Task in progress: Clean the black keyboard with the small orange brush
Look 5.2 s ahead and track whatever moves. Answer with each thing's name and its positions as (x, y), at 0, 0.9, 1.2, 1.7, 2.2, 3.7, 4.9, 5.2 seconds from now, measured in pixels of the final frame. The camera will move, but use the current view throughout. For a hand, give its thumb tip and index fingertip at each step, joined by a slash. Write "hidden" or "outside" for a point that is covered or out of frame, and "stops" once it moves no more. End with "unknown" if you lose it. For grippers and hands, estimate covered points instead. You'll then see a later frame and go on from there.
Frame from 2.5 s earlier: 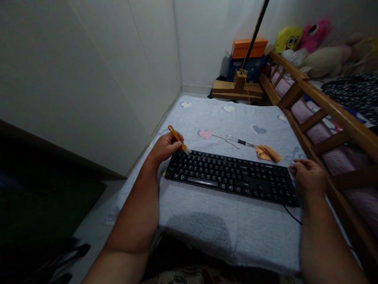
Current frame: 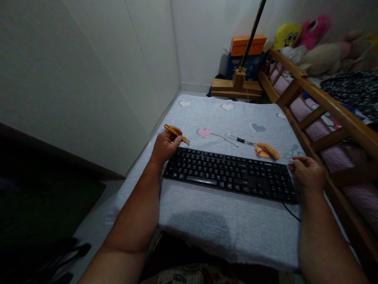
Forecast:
small orange brush: (177, 134) (182, 139) (183, 141) (184, 140) (184, 139) (188, 139) (193, 138) (192, 138)
left hand: (182, 138)/(180, 136) (185, 145)/(185, 142) (187, 145)/(186, 142) (187, 145)/(187, 143) (187, 142)/(188, 140) (192, 143)/(191, 141) (197, 141)/(195, 141) (195, 140)/(194, 141)

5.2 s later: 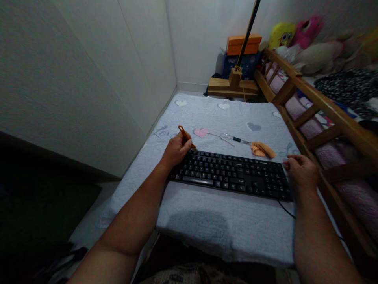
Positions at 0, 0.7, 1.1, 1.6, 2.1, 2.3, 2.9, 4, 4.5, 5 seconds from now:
small orange brush: (188, 138) (177, 135) (173, 134) (162, 134) (166, 135) (164, 134) (164, 131) (160, 131) (161, 131) (163, 135)
left hand: (191, 141)/(190, 141) (180, 139)/(180, 138) (175, 138)/(175, 136) (165, 138)/(166, 134) (169, 138)/(170, 136) (167, 138)/(168, 136) (169, 134)/(167, 132) (165, 133)/(163, 132) (164, 135)/(163, 132) (168, 137)/(165, 135)

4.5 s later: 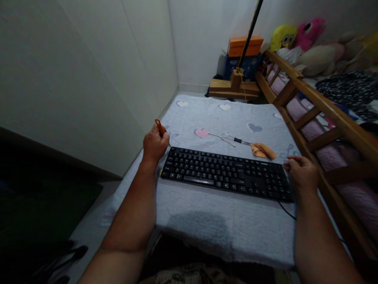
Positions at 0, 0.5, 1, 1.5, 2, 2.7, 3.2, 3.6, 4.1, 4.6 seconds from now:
small orange brush: (162, 131) (165, 135) (160, 134) (161, 135) (158, 133) (161, 137) (159, 133) (157, 129) (162, 147) (163, 149)
left hand: (166, 135)/(165, 133) (169, 137)/(167, 135) (163, 136)/(163, 135) (165, 139)/(166, 137) (162, 136)/(162, 133) (166, 142)/(166, 138) (165, 135)/(164, 134) (163, 128)/(161, 129) (167, 149)/(167, 150) (169, 152)/(169, 152)

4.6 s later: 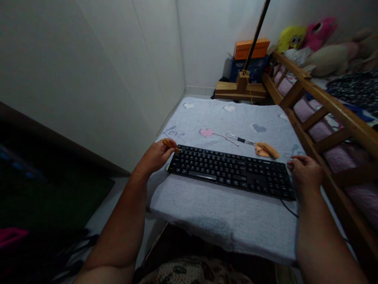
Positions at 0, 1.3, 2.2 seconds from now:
small orange brush: (171, 146) (179, 137) (194, 140)
left hand: (175, 148)/(175, 149) (183, 140)/(181, 142) (197, 142)/(196, 144)

